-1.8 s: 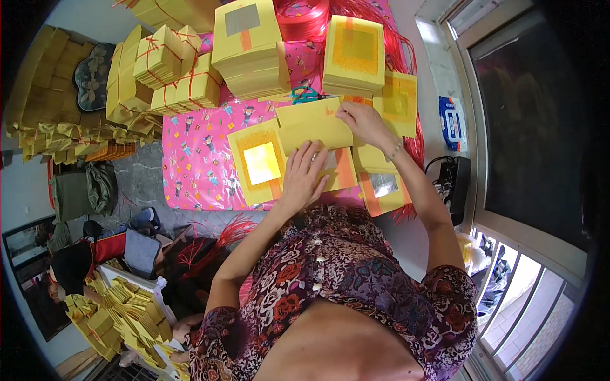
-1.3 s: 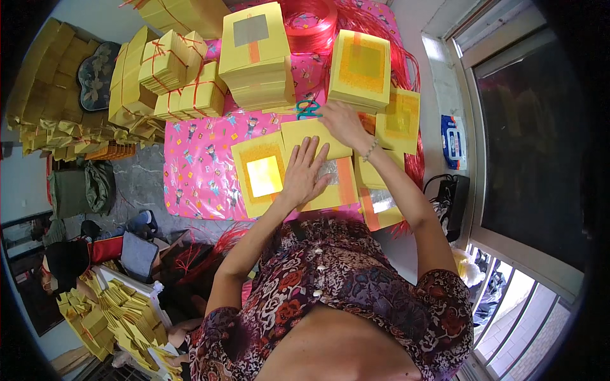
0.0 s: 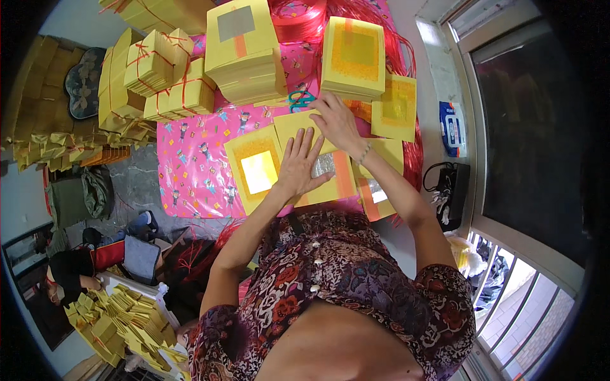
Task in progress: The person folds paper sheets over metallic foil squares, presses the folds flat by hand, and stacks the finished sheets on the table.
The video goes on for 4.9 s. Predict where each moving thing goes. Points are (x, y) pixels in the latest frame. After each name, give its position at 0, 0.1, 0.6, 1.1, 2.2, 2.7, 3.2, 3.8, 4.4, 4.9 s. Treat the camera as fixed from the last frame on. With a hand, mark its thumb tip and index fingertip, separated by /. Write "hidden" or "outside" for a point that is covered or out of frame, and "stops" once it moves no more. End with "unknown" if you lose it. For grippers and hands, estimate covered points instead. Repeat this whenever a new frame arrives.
yellow paper sheet with silver foil: (307, 133) (308, 131) (313, 129) (314, 129) (381, 144) (375, 157) (379, 157) (384, 155) stops
yellow paper sheet with silver foil: (330, 181) (330, 181) (330, 181) (330, 181) (330, 181) (330, 181) (332, 172) (326, 169) stops
right hand: (314, 115)/(315, 107) (324, 131)/(329, 125) (329, 150)/(336, 147) (325, 155)/(330, 144) (398, 153)/(404, 142) (388, 164)/(398, 155) (388, 159)/(393, 147) (347, 188)/(349, 183) (345, 185)/(349, 181) (345, 176)/(350, 173)

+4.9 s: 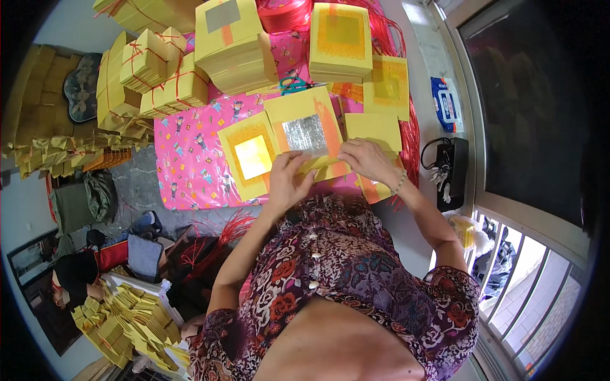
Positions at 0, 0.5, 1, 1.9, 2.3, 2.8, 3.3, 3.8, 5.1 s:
yellow paper sheet with silver foil: (305, 132) (296, 113) (295, 109) (298, 110) (298, 106) (299, 109) (300, 109) (301, 109) (372, 135)
left hand: (313, 172)/(309, 161) (321, 158)/(315, 126) (324, 154)/(316, 122) (328, 158)/(315, 123) (327, 161)/(314, 124) (315, 164)/(304, 128) (303, 147)/(298, 120) (302, 141)/(300, 118) (310, 158)/(317, 138)
right hand: (341, 158)/(346, 155) (324, 93)/(329, 92) (302, 102)/(297, 95) (303, 104)/(299, 97) (324, 137)/(325, 132) (321, 137)/(324, 133) (321, 137)/(319, 125) (323, 133)/(322, 124) (391, 144)/(397, 133)

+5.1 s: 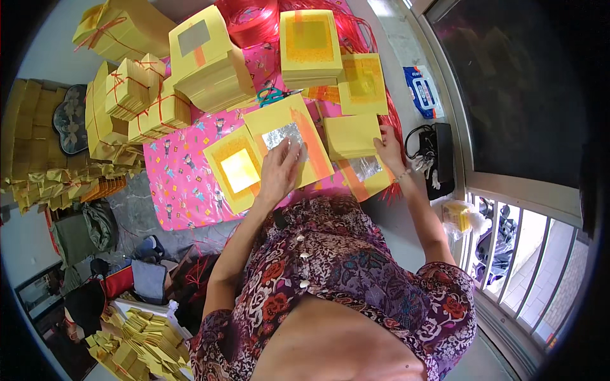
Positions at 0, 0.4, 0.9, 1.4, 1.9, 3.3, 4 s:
yellow paper sheet with silver foil: (286, 140) (286, 140) (279, 144) (276, 147) (275, 147) (268, 121) (261, 119)
left hand: (294, 165)/(298, 145) (291, 170)/(294, 152) (296, 182)/(293, 166) (301, 188)/(293, 178) (300, 182)/(294, 181) unknown
right hand: (374, 140)/(378, 128) (375, 141)/(370, 132) (349, 141)/(345, 132) (328, 175)/(329, 166) (326, 168)/(330, 165) (286, 101)/(289, 96) (280, 111)/(277, 107)

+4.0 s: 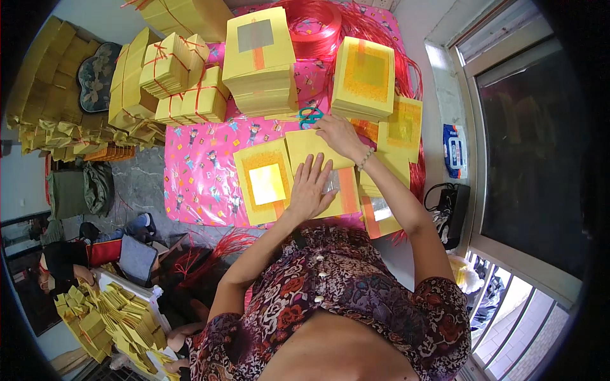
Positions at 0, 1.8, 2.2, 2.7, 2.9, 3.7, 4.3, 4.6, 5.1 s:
yellow paper sheet with silver foil: (319, 149) (319, 147) (319, 142) (352, 145) (375, 152) (382, 174) stops
yellow paper sheet with silver foil: (337, 191) (337, 191) (337, 191) (337, 191) (337, 191) (337, 191) (337, 191) (337, 175) (326, 176)
left hand: (334, 191)/(329, 161) (314, 188)/(308, 160) (304, 167)/(311, 150) (327, 166)/(342, 147) (341, 178)/(357, 159) (365, 209)/(363, 188) (366, 201)/(373, 191) (323, 203)/(325, 188) (316, 214)/(315, 197)
right hand: (318, 134)/(317, 129) (334, 169)/(335, 159) (332, 165)/(330, 156) (370, 150)/(371, 138) (390, 160)/(394, 146) (383, 186)/(393, 172) (378, 183)/(386, 172) (375, 178)/(379, 169) (341, 209)/(342, 198)

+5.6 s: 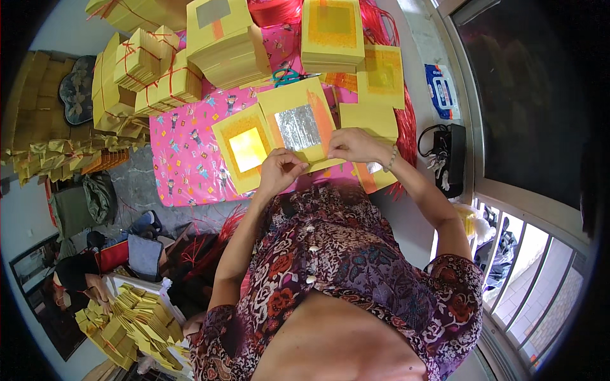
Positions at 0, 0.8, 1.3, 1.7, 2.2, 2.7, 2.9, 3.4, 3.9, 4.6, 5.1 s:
yellow paper sheet with silver foil: (297, 127) (297, 126) (292, 104) (294, 103) (293, 103) (290, 102) (291, 101) (293, 102) (293, 102) (306, 86) (369, 113)
left hand: (305, 167)/(300, 165) (305, 166)/(300, 163) (314, 153)/(310, 126) unknown
right hand: (332, 157)/(336, 153) (330, 153)/(334, 150) (310, 88)/(316, 87) (296, 87)/(296, 82) (293, 94)/(289, 88) (299, 92)/(299, 85) (318, 121)/(323, 116) (316, 126)/(322, 118) (313, 128)/(315, 113) (335, 92)/(347, 81) (392, 126)/(396, 113)

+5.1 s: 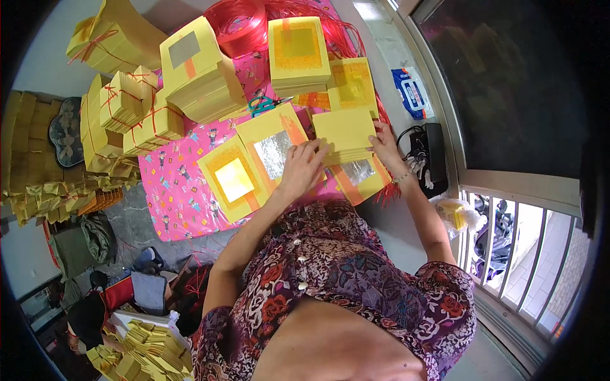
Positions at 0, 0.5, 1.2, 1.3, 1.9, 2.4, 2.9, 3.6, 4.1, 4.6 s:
yellow paper sheet with silver foil: (343, 129) (344, 137) (341, 136) (343, 137) (337, 131) (332, 134) stops
yellow paper sheet with silver foil: (276, 152) (276, 152) (276, 152) (276, 152) (272, 152) (268, 158) (267, 159) (262, 155) (260, 133) (259, 131)
left hand: (320, 167)/(327, 145) (343, 174)/(335, 152) (343, 178)/(338, 156) (343, 177)/(339, 157) (307, 190)/(302, 166) (294, 197)/(287, 180) (291, 186)/(288, 185) (286, 185)/(277, 167) (295, 169)/(280, 140) (299, 166)/(283, 139)
right hand: (369, 136)/(371, 123) (366, 146)/(369, 133) (358, 147)/(365, 131) (349, 155)/(355, 138) (341, 146)/(342, 132) (318, 184)/(314, 173) (314, 173)/(315, 171) (307, 162)/(310, 158) (280, 109)/(283, 106) (270, 120)/(266, 116)

